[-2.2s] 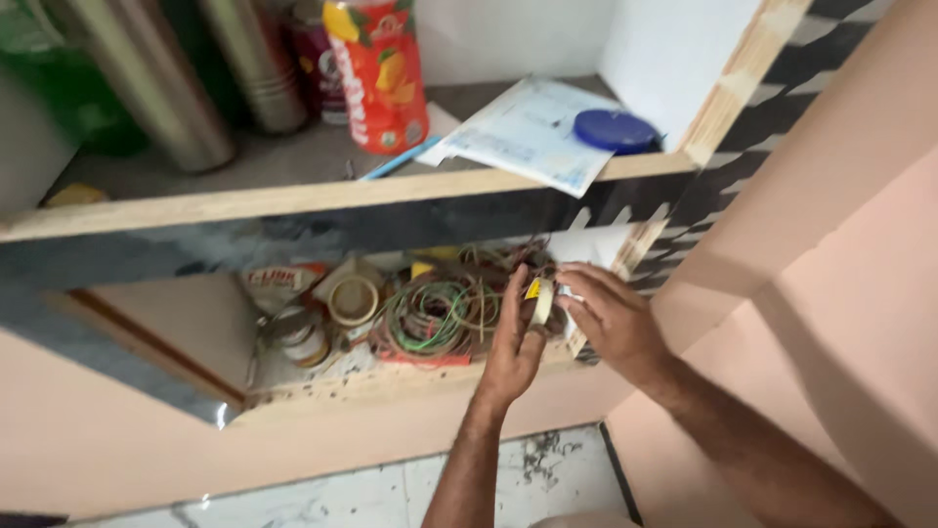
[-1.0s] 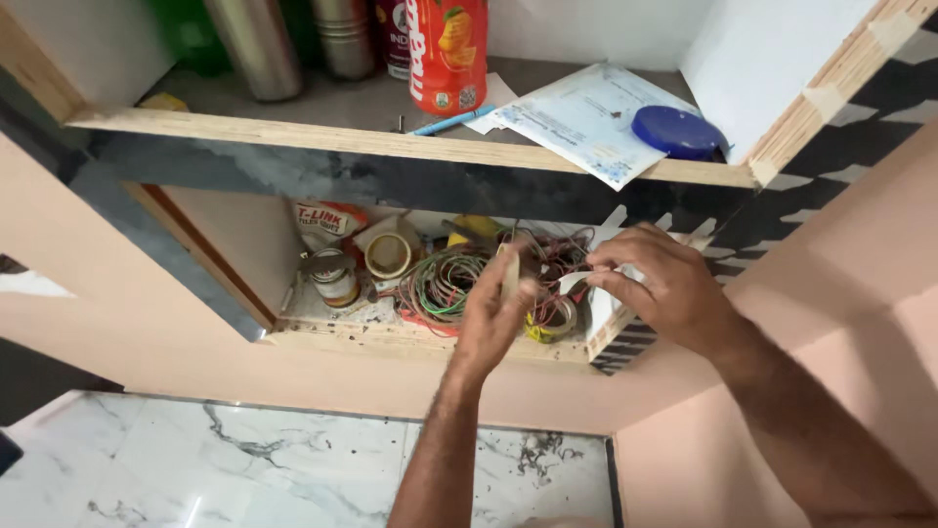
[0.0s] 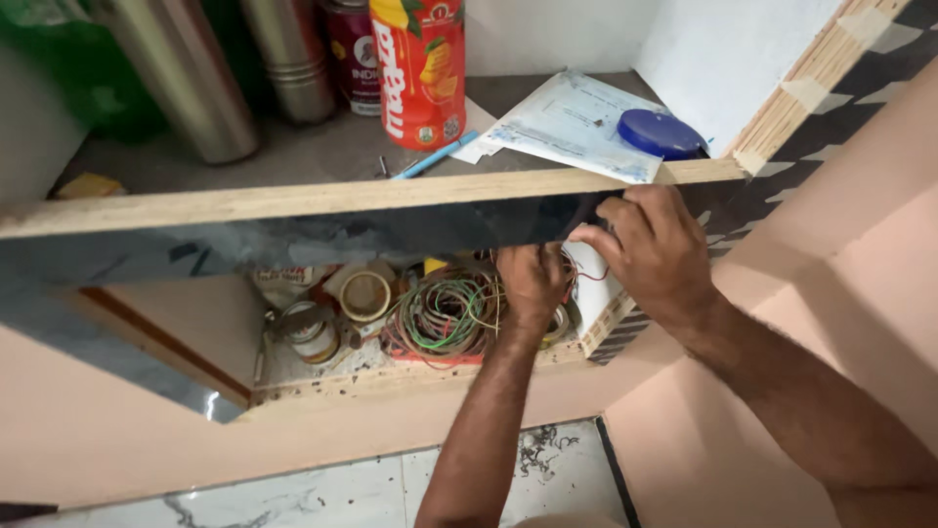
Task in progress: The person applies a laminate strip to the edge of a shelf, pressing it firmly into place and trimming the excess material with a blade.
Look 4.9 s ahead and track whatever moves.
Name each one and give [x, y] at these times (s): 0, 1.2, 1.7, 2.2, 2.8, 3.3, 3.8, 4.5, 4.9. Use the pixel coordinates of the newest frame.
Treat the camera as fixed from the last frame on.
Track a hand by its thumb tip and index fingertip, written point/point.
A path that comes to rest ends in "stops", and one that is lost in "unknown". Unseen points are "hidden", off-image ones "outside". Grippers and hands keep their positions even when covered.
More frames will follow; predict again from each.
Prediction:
masking tape roll: hidden [529, 294] [516, 334] [501, 355] [446, 328] hidden hidden hidden [446, 347]
masking tape strip: hidden hidden hidden [533, 351] [544, 370] [517, 261] [526, 242] [523, 234] [508, 242]
left hand: [551, 236]/[544, 220] [528, 310]/[529, 266] [537, 367]/[517, 298] [515, 357]/[512, 346] [459, 331]/[445, 298] [523, 269]/[516, 267] [506, 240]/[491, 222] [492, 237]/[486, 221] [449, 355]/[459, 328]
right hand: [567, 241]/[601, 216] [577, 300]/[582, 272] [539, 349]/[543, 336] [553, 350]/[561, 342] [555, 352]/[559, 342] [535, 268]/[529, 257] [523, 245]/[541, 216] [533, 230]/[541, 211] [641, 262]/[642, 237]

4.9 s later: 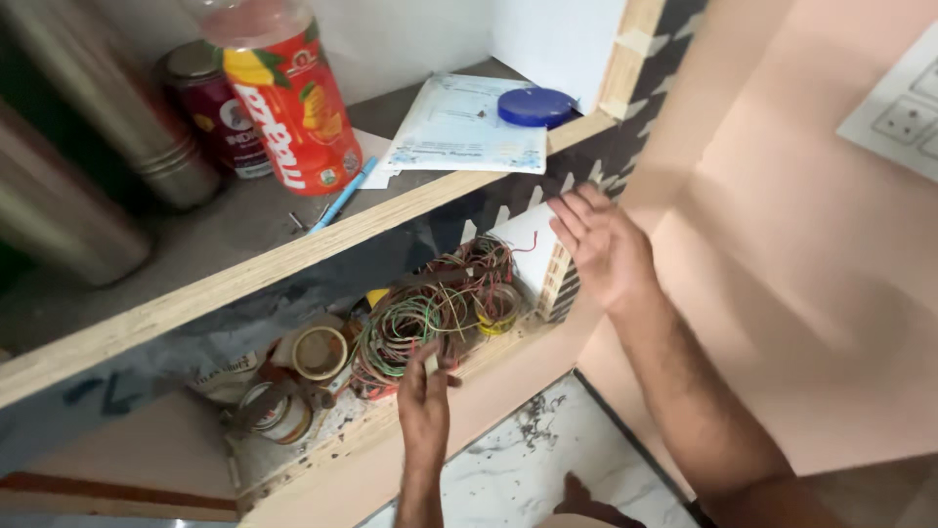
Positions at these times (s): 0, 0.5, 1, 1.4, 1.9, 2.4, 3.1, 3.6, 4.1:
masking tape roll: [431, 364] [428, 390] [421, 424] [432, 466] outside outside [465, 442] [435, 447] [384, 389]
masking tape strip: hidden hidden hidden hidden hidden hidden hidden [456, 437] [452, 411]
left hand: [437, 371]/[436, 341] [435, 403]/[430, 370] [427, 437]/[419, 410] [439, 467]/[416, 440] outside [336, 519]/[318, 520] [486, 470]/[432, 425] [451, 451]/[426, 425] [364, 373]/[362, 362]
right hand: [584, 216]/[575, 193] [479, 281]/[452, 256] [595, 297]/[574, 274] [545, 377]/[545, 358] [543, 449]/[530, 425] [553, 470]/[541, 459] [485, 448]/[462, 421] [469, 421]/[466, 411] [473, 385]/[475, 372]

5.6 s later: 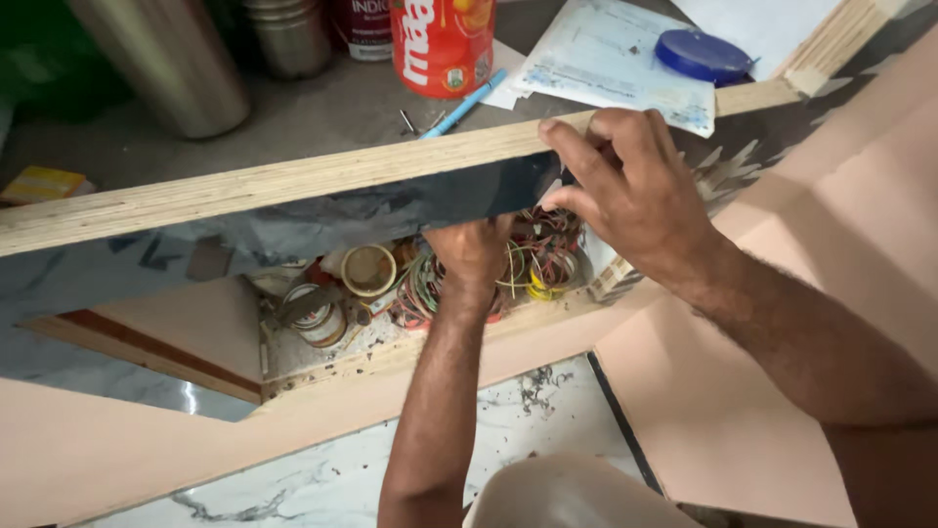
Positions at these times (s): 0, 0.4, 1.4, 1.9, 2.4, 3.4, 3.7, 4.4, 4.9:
masking tape roll: hidden [494, 254] [492, 329] [444, 296] [444, 283] [446, 261] [459, 296] [435, 335] [379, 261]
masking tape strip: [551, 192] [547, 189] [536, 180] stops
masking tape strip: hidden hidden [490, 289] [501, 258] [483, 198] stops
masking tape strip: hidden hidden hidden hidden hidden hidden hidden [443, 317] [433, 261]
left hand: [511, 199]/[488, 166] [504, 285]/[471, 225] [470, 295]/[481, 292] [484, 283]/[464, 254] [467, 200]/[453, 227] [450, 286]/[419, 224] [469, 334]/[425, 253] [396, 307]/[402, 303] [432, 271]/[413, 248]
right hand: [549, 205]/[553, 132] [542, 256]/[541, 224] [534, 334]/[515, 327] [528, 275]/[517, 244] [493, 220]/[474, 180] [504, 261]/[495, 226] [474, 300]/[470, 279] [468, 372]/[467, 350] [439, 285]/[430, 254]

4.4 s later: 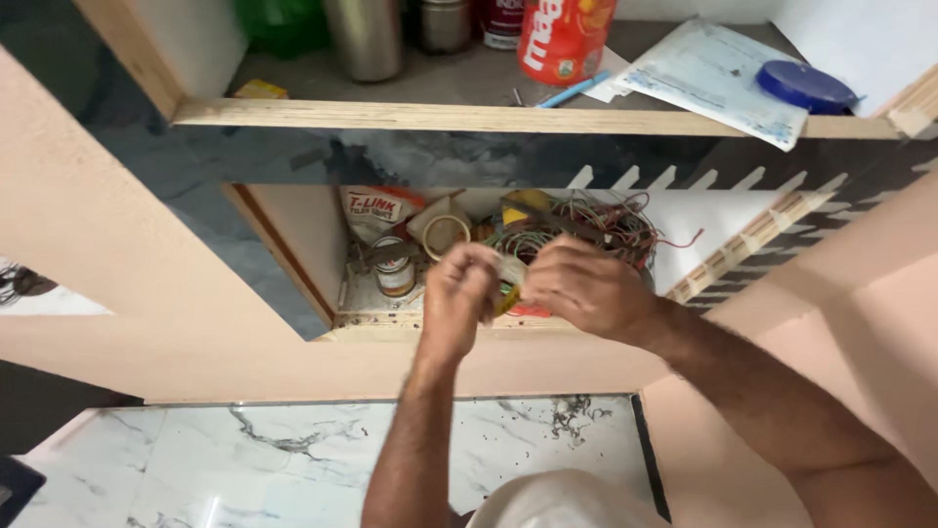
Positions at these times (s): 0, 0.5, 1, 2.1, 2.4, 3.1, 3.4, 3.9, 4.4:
masking tape roll: [503, 286] [476, 208] hidden [499, 245] [484, 265] [543, 270] [545, 280] [501, 287] [481, 313]
masking tape strip: [514, 268] [521, 218] [526, 189] hidden hidden [536, 177] stops
masking tape strip: hidden hidden hidden hidden hidden hidden hidden [544, 293] [491, 287]
left hand: [477, 254]/[483, 253] [517, 225]/[505, 205] [509, 190]/[503, 184] [494, 278]/[485, 210] [491, 308]/[493, 233] [556, 307]/[548, 240] [561, 311]/[550, 244] [534, 304]/[523, 275] [470, 281]/[479, 281]
right hand: [528, 303]/[533, 283] [523, 228]/[522, 201] [512, 189]/[523, 144] [519, 256]/[522, 227] [509, 291]/[508, 268] [566, 298]/[568, 261] [573, 302]/[574, 266] [560, 297]/[563, 284] [506, 300]/[510, 285]

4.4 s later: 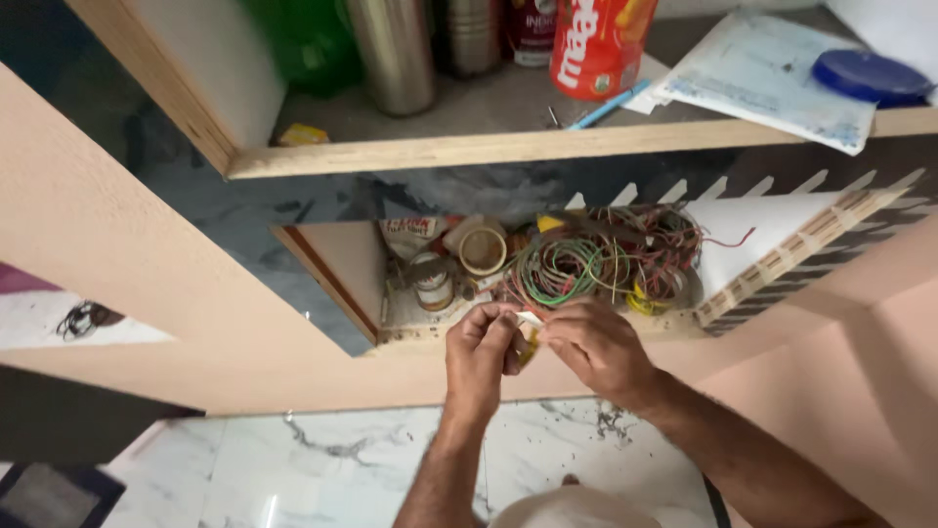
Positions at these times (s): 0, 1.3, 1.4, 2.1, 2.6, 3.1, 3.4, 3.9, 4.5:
masking tape roll: [520, 343] hidden hidden [491, 241] [518, 285] [494, 290] [476, 294] [433, 241] hidden
masking tape strip: [529, 318] [510, 198] stops
masking tape strip: hidden hidden hidden hidden hidden [533, 303] [497, 293] [471, 258] [480, 202]
left hand: [507, 311]/[516, 310] [513, 191]/[502, 183] [507, 190]/[490, 176] [513, 244]/[498, 213] [529, 327]/[512, 254] [512, 307]/[504, 293] [479, 294]/[485, 286] [476, 270]/[471, 261] [472, 200]/[463, 203]
right hand: [546, 332]/[550, 318] [524, 197]/[529, 141] [524, 194]/[524, 136] [551, 238]/[555, 204] [546, 307]/[539, 287] [551, 300]/[550, 279] [517, 316]/[506, 288] [473, 269]/[460, 246] [466, 207]/[442, 149]

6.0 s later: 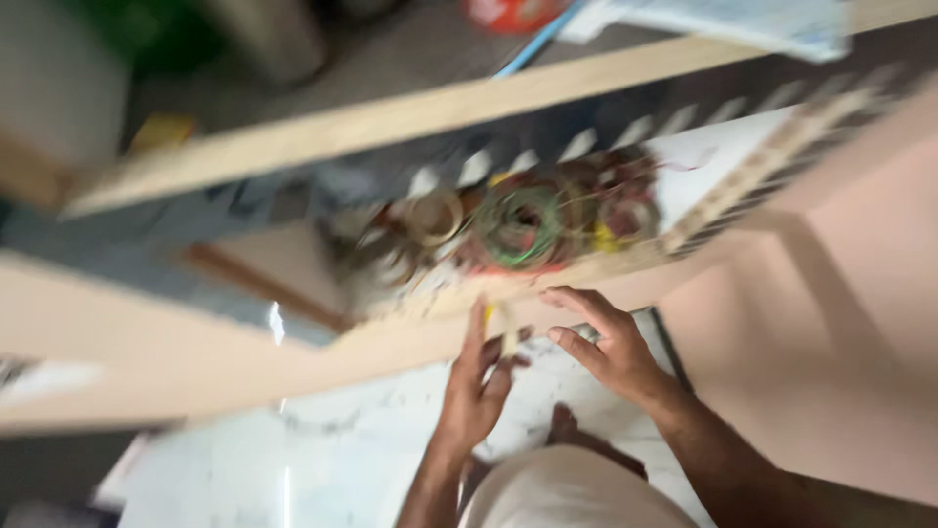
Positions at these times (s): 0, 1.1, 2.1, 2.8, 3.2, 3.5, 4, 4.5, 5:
masking tape roll: [501, 327] [405, 334] hidden [324, 236] [371, 293] [407, 306] [403, 338] [354, 357] [245, 253]
masking tape strip: hidden [397, 350] [308, 211] [286, 207] hidden hidden hidden hidden hidden
masking tape strip: hidden hidden hidden hidden hidden hidden [436, 309] [352, 351] [262, 268]
left hand: [503, 373]/[474, 309] [368, 314]/[375, 303] [350, 177]/[337, 175] [359, 242]/[320, 193] [403, 330]/[350, 255] [443, 336]/[389, 268] [421, 333]/[407, 316] [304, 338]/[314, 331] [286, 263]/[283, 252]
right hand: [560, 335]/[558, 295] [424, 356]/[422, 344] [333, 211]/[270, 149] [325, 223]/[287, 206] [411, 302]/[400, 268] [450, 308]/[436, 281] [458, 298]/[451, 278] [378, 357]/[372, 351] [262, 279]/[221, 266]

